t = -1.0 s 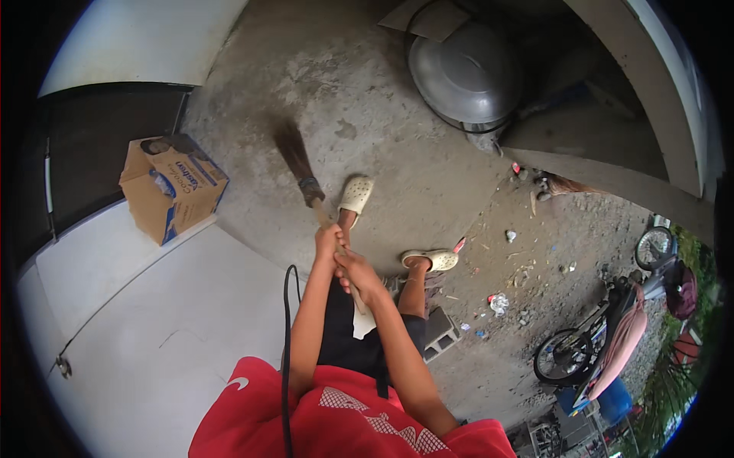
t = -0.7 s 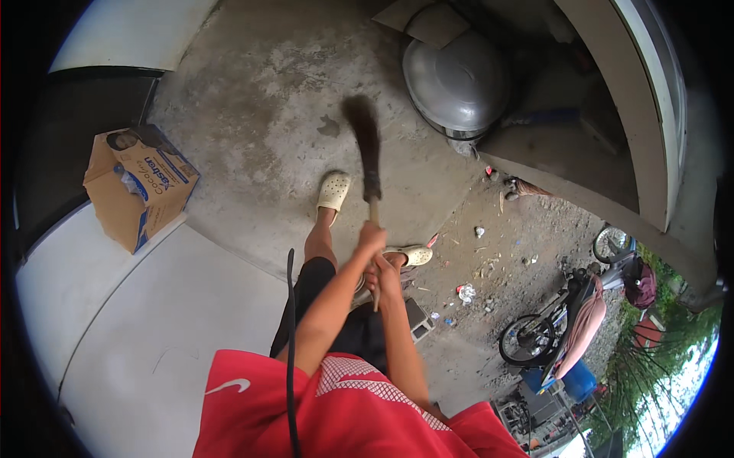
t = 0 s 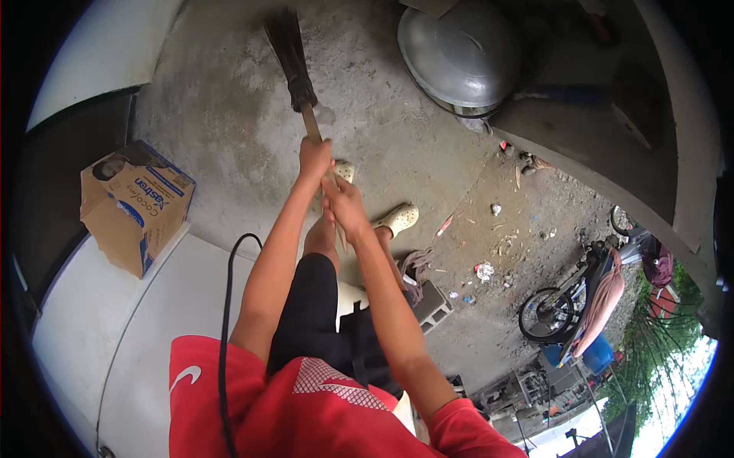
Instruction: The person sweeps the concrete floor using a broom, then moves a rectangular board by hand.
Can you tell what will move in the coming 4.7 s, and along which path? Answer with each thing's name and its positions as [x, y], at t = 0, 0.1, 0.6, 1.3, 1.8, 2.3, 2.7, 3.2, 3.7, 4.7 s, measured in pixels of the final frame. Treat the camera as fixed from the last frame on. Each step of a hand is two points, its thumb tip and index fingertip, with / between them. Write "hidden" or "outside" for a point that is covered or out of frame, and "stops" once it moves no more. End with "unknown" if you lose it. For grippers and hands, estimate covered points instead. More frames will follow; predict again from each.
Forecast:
stick broom with wooden handle: [304, 97] [329, 66] [400, 202] [429, 240] [361, 224] [349, 228] [344, 222] [340, 210] [342, 214] [335, 223]
flat beige rectangular board: [431, 5] [431, 5] [431, 5] [431, 5] [427, 0] outside outside outside outside outside
left hand: [333, 143]/[330, 150] [348, 106]/[346, 113] [392, 252]/[386, 247] [363, 110]/[352, 105] [425, 15]/[443, 18] [432, 2]/[443, 9] outside outside outside outside
right hand: [330, 179]/[323, 185] [342, 132]/[333, 142] [374, 277]/[366, 281] [397, 303]/[394, 304] [311, 292]/[320, 281] [292, 279]/[298, 271] [280, 270]/[289, 261] [285, 242]/[289, 247] [289, 245]/[287, 250] [282, 256]/[279, 263]

